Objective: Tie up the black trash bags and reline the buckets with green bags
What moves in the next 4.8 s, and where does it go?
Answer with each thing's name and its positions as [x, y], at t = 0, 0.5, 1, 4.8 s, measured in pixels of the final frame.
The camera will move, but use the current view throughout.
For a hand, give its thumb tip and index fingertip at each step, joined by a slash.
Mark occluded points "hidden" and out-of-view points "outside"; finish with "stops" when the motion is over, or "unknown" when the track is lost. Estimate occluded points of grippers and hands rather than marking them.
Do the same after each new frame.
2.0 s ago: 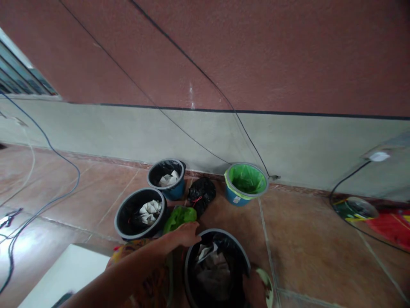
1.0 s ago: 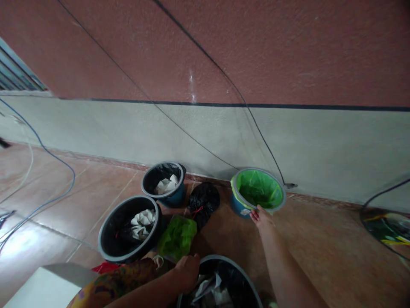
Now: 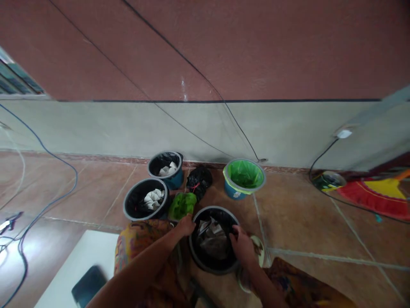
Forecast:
gray bucket rim ring: [215, 239] [215, 241] [216, 241] [245, 176]
left hand: [193, 226]/[191, 221] [192, 245]/[191, 239] unknown
right hand: [232, 235]/[232, 228] [234, 248]/[240, 237] [238, 259]/[238, 259] unknown

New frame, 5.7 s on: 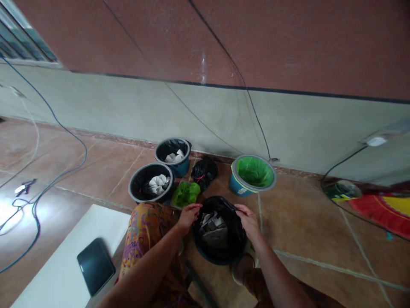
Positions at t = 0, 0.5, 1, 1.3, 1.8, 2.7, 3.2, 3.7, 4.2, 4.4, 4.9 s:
black trash bag with red drawstring: [218, 228] [220, 233] [221, 237] [223, 242] [220, 239] [221, 233] [220, 237] [220, 243] [220, 237] [220, 238] [219, 242]
left hand: [202, 207]/[202, 207] [193, 212]/[193, 213] [200, 215]/[199, 215] [214, 221]/[211, 220] [224, 221]/[225, 219] [216, 213]/[217, 221] [222, 216]/[220, 224] [231, 231]/[232, 233] [225, 232]/[224, 238] [223, 231]/[224, 237] [224, 228]/[222, 228]
right hand: [236, 211]/[234, 207] [259, 221]/[257, 220] [254, 231]/[251, 226] [245, 228]/[241, 218] [224, 230]/[222, 216] [243, 224]/[241, 215] [233, 223]/[232, 235] [227, 218]/[220, 223] [238, 214]/[236, 210] [223, 226]/[220, 226] [223, 231]/[220, 230]

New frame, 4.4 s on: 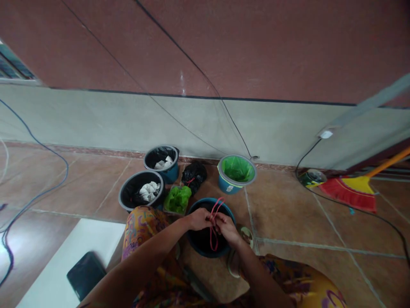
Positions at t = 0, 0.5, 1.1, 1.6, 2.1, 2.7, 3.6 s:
left hand: [213, 225]/[214, 229] [214, 222]/[212, 223] [210, 217]/[210, 224] [210, 212]/[212, 217] [216, 209]/[213, 218] [219, 220]/[217, 223] [211, 218]/[212, 218]
right hand: [212, 219]/[210, 220] [213, 224]/[211, 224] [228, 217]/[223, 218] [227, 216]/[223, 217] [219, 216]/[215, 217] [218, 206]/[215, 205] [218, 218]/[215, 219]

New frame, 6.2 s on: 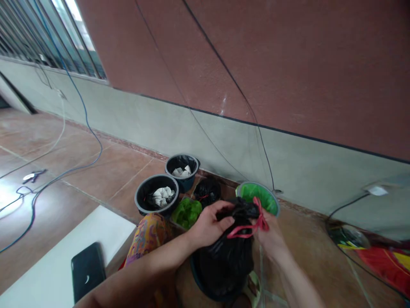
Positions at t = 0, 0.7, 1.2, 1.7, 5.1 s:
black trash bag with red drawstring: [233, 240] [220, 184] [217, 190] [219, 189] [227, 202]
green plastic bag: [187, 212] [187, 212] [187, 212] [187, 212] [241, 299]
left hand: [234, 220]/[237, 211] [205, 181]/[206, 181] [204, 178]/[205, 180] [199, 174]/[200, 174] [203, 226]/[204, 233]
right hand: [245, 215]/[241, 209] [230, 180]/[228, 182] [215, 177]/[214, 178] [222, 191]/[225, 184] [288, 258]/[292, 254]

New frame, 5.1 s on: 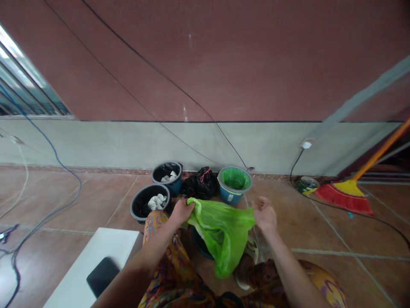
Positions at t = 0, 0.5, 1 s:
green plastic bag: [222, 231] [203, 234] [218, 225]
left hand: [192, 205]/[194, 210] [186, 218]/[187, 214] unknown

